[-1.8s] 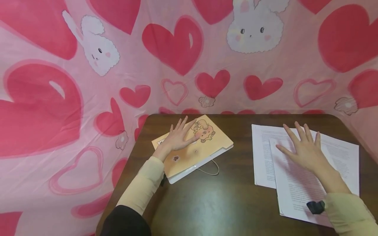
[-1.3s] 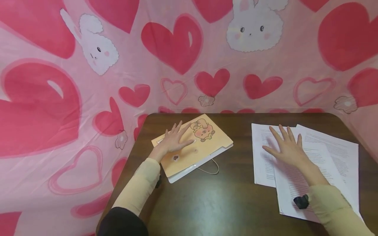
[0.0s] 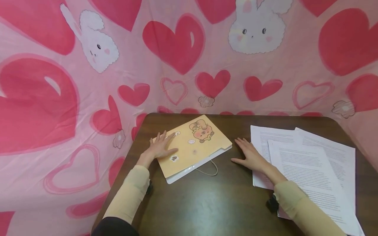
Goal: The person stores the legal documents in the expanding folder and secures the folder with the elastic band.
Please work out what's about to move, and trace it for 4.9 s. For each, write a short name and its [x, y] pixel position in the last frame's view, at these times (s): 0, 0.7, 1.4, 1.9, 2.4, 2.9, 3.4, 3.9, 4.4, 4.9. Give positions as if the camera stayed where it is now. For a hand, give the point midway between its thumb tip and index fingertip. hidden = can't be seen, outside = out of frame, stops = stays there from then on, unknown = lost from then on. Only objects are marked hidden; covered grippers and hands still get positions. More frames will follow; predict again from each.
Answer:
yellow cartoon expanding folder: [191, 146] [191, 146] [192, 147] [192, 149] [191, 150] [194, 150] [197, 151] [199, 151] stops
right hand: [234, 151] [230, 150] [226, 145] [225, 146] [226, 147] [224, 146] [224, 145] [224, 158] [225, 170] [225, 172]

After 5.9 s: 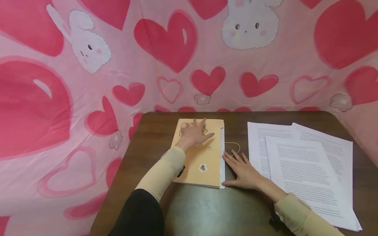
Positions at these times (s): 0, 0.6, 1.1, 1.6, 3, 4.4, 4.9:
left hand: [210, 126] [218, 127] [217, 126] [217, 126] [213, 118] [189, 105] [182, 104]

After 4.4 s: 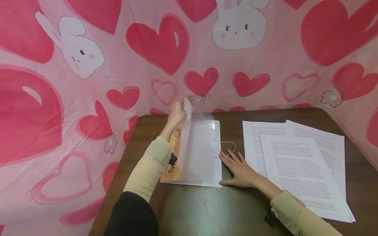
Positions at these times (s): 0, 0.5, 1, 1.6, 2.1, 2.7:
left hand: [184, 106] [177, 105] stops

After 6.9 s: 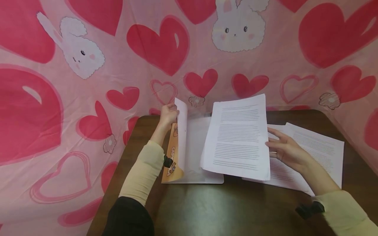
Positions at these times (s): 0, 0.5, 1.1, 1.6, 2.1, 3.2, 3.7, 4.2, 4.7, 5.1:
stack of printed white documents: [237, 138] [249, 130] [247, 137] [240, 138] [235, 135] [227, 139] [226, 139] [225, 137] [234, 138] [228, 136]
right hand: [267, 134] [279, 130] [277, 135] [267, 135] [262, 132] [252, 139] [251, 137] [250, 131] [259, 132] [250, 127]

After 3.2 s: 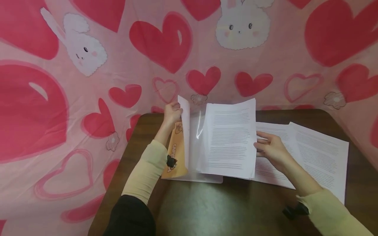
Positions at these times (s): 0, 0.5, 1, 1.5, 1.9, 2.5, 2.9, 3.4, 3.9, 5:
stack of printed white documents: [229, 139] [228, 138] [227, 136] [237, 138] [231, 135] [224, 130] [228, 128] [222, 132] [239, 129] [240, 137]
right hand: [255, 139] [254, 136] [253, 130] [262, 132] [253, 127] [245, 120] [251, 118] [247, 125] [265, 123] [264, 129]

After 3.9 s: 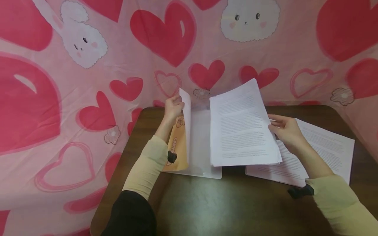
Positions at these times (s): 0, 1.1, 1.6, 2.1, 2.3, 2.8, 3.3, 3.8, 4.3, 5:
stack of printed white documents: [242, 126] [243, 134] [230, 129] [227, 128] [223, 129] [213, 132] [205, 133] [201, 135] [200, 137] [200, 138]
right hand: [270, 120] [268, 126] [253, 121] [250, 120] [247, 122] [235, 127] [224, 129] [215, 130] [208, 135] [215, 140]

